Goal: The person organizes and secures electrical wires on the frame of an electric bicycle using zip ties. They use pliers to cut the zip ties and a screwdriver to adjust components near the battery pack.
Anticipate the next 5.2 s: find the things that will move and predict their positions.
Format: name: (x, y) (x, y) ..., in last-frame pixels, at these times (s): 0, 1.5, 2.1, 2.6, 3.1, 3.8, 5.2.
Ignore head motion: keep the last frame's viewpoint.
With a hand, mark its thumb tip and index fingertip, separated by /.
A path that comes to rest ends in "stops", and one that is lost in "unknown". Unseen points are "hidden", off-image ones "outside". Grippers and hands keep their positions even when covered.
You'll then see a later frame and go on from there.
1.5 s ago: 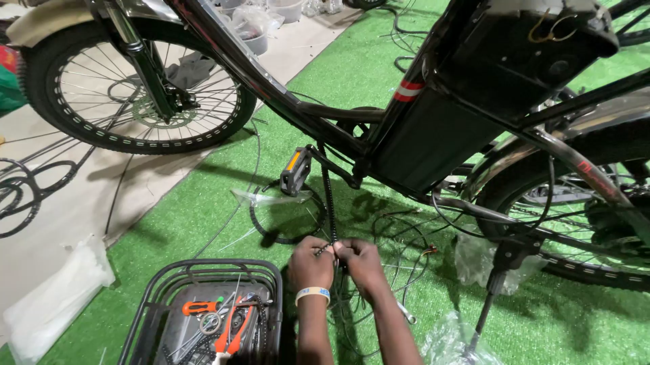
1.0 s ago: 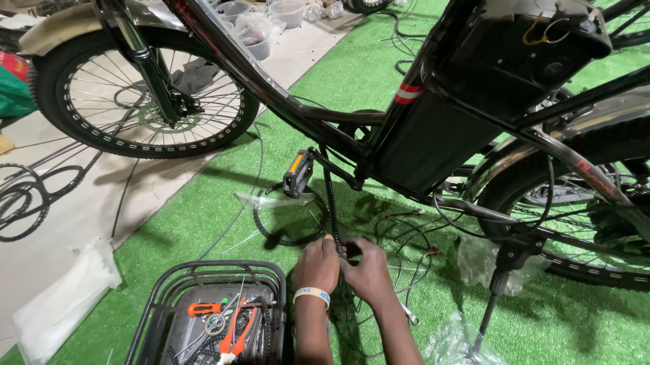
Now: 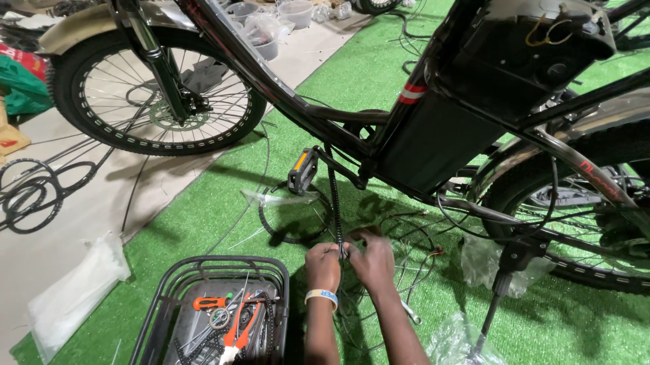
left hand: (333, 247)/(339, 246) (320, 253)/(330, 248) (333, 248)/(332, 247) (336, 249)/(337, 248) (337, 257)/(335, 256) (330, 246)/(337, 262) (338, 252)/(341, 254)
right hand: (345, 246)/(349, 240) (333, 264)/(341, 245) (340, 250)/(344, 243) (343, 251)/(347, 246) (355, 253)/(341, 250) (343, 252)/(344, 248) (354, 249)/(354, 247)

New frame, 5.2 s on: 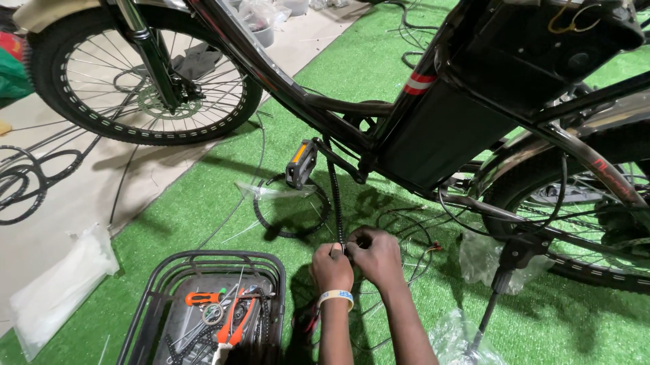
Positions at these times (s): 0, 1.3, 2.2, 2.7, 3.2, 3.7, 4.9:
spiral-wrapped black wire bundle: (339, 219) (342, 217) (331, 224) (344, 221) (326, 232) (304, 229) (304, 229)
red-handled scissors: (313, 320) (313, 320) (313, 320) (313, 320) (313, 320) hidden (394, 318)
silver socket wrench: (406, 307) (406, 307) (406, 307) (387, 281) (396, 271) (337, 252) hidden
left hand: (336, 248)/(339, 250) (333, 245)/(332, 242) (324, 252)/(315, 240) (340, 247)/(337, 238) (316, 245)/(317, 248) (305, 288)/(289, 277) (409, 304)/(410, 306)
right hand: (353, 245)/(353, 243) (347, 237)/(340, 256) (354, 244)/(353, 240) (393, 298)/(405, 290) (409, 278)/(413, 286) (375, 250)/(386, 260) (412, 293)/(413, 305)

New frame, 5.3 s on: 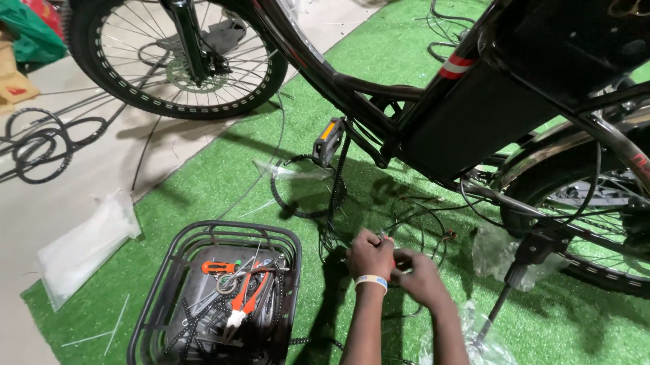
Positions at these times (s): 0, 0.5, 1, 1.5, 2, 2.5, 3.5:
red-handled scissors: (391, 262) (372, 246) (349, 260) (348, 268) (346, 254) (347, 277) (380, 249)
left hand: (387, 240)/(380, 247) (341, 238)/(325, 226) (319, 235)/(322, 232) (321, 232)/(323, 233) (326, 237)/(329, 238) (331, 236)/(333, 237) (315, 217)/(301, 203)
right hand: (394, 274)/(390, 261) (365, 264)/(364, 255) (356, 267)/(352, 294) (344, 267)/(341, 289) (343, 255)/(342, 278) (337, 272)/(330, 274) (381, 271)/(375, 273)

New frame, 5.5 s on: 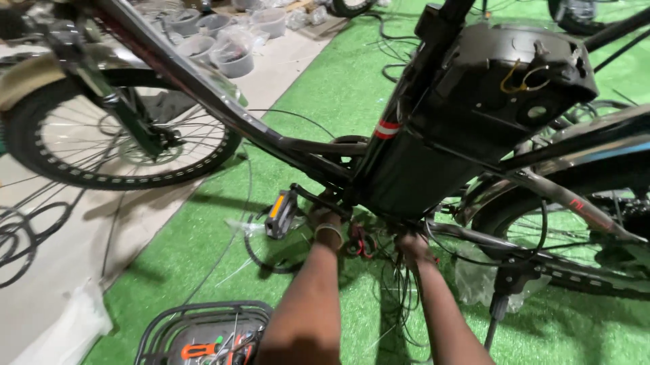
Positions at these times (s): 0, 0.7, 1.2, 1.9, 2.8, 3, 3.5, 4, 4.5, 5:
spiral-wrapped black wire bundle: (391, 231) (407, 238) (416, 250) (335, 248) stops
black wire basket of tools: (203, 343) (203, 343) (203, 343) (203, 343) (281, 356) (279, 346) stops
plastic bag of white zip ties: (63, 330) (63, 330) (63, 330) (63, 330) (63, 330) (63, 330) (63, 330) (63, 330) (51, 360) (160, 345)
white zip tie: hidden hidden hidden hidden hidden hidden (282, 344) (118, 354) (188, 311) (207, 300)
left hand: (334, 201)/(330, 189) (356, 207)/(353, 202) (405, 244)/(403, 241) (318, 299)/(331, 286) (302, 311)/(304, 306) (319, 307)/(320, 303) (278, 292)/(283, 286) outside/(101, 359) (70, 353)/(61, 339) outside/(111, 348)
right hand: (420, 236)/(419, 232) (458, 259)/(474, 257) (477, 276)/(473, 278) (292, 329)/(297, 327) (352, 302)/(353, 314) (370, 297)/(376, 303) (282, 304)/(294, 291) (138, 364)/outside (198, 329)/(186, 332) (196, 329)/(207, 294)

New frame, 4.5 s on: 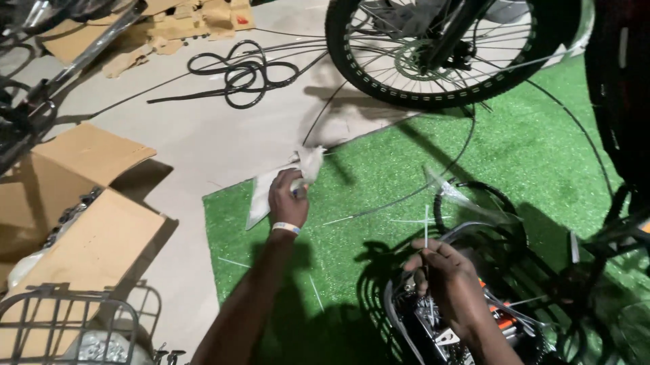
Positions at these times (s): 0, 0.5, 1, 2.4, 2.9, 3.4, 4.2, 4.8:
spiral-wrapped black wire bundle: (586, 275) (586, 275) (586, 275) (586, 275) (586, 275) (612, 256) outside outside
plastic bag of white zip ties: (282, 186) (383, 238) (374, 246) (430, 249) stops
white zip tie: (427, 231) (447, 233) (474, 255) outside outside outside outside outside
left hand: (303, 191)/(304, 178) (353, 236)/(353, 214) (373, 267)/(363, 241) outside outside (609, 255)/(588, 252) outside outside
right hand: (429, 253)/(413, 246) (430, 252)/(444, 227) (460, 269)/(460, 260) outside outside outside outside outside

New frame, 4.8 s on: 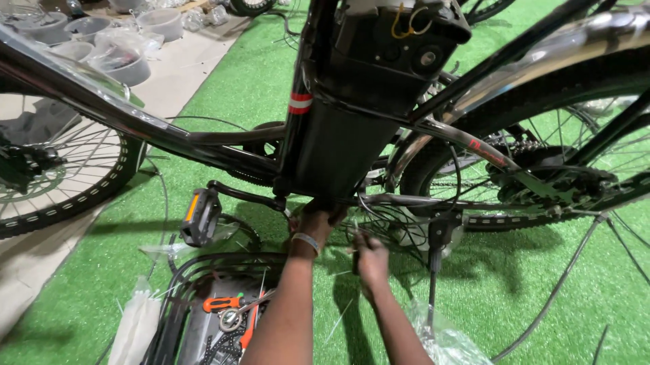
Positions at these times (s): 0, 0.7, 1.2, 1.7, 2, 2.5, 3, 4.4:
spiral-wrapped black wire bundle: (355, 210) (317, 219) (252, 251) (252, 251) (252, 251) (252, 251) (252, 251) (283, 220)
white zip tie: (357, 231) (356, 268) (335, 298) hidden hidden hidden hidden hidden
black spiral wrap strip: outside outside outside outside (348, 364) (288, 279) (226, 282) (383, 301)
left hand: (336, 214)/(330, 213) (336, 229)/(330, 230) (278, 248)/(274, 247) outside/(265, 363) outside/(261, 359) (275, 271)/(283, 285) (212, 293)/(220, 297) (304, 214)/(297, 225)
right hand: (356, 231)/(349, 236) (358, 281)/(359, 279) (320, 308)/(323, 297) (304, 364)/(294, 359) (335, 323)/(332, 319) (306, 281)/(311, 271) (263, 283)/(271, 271) (402, 182)/(388, 176)

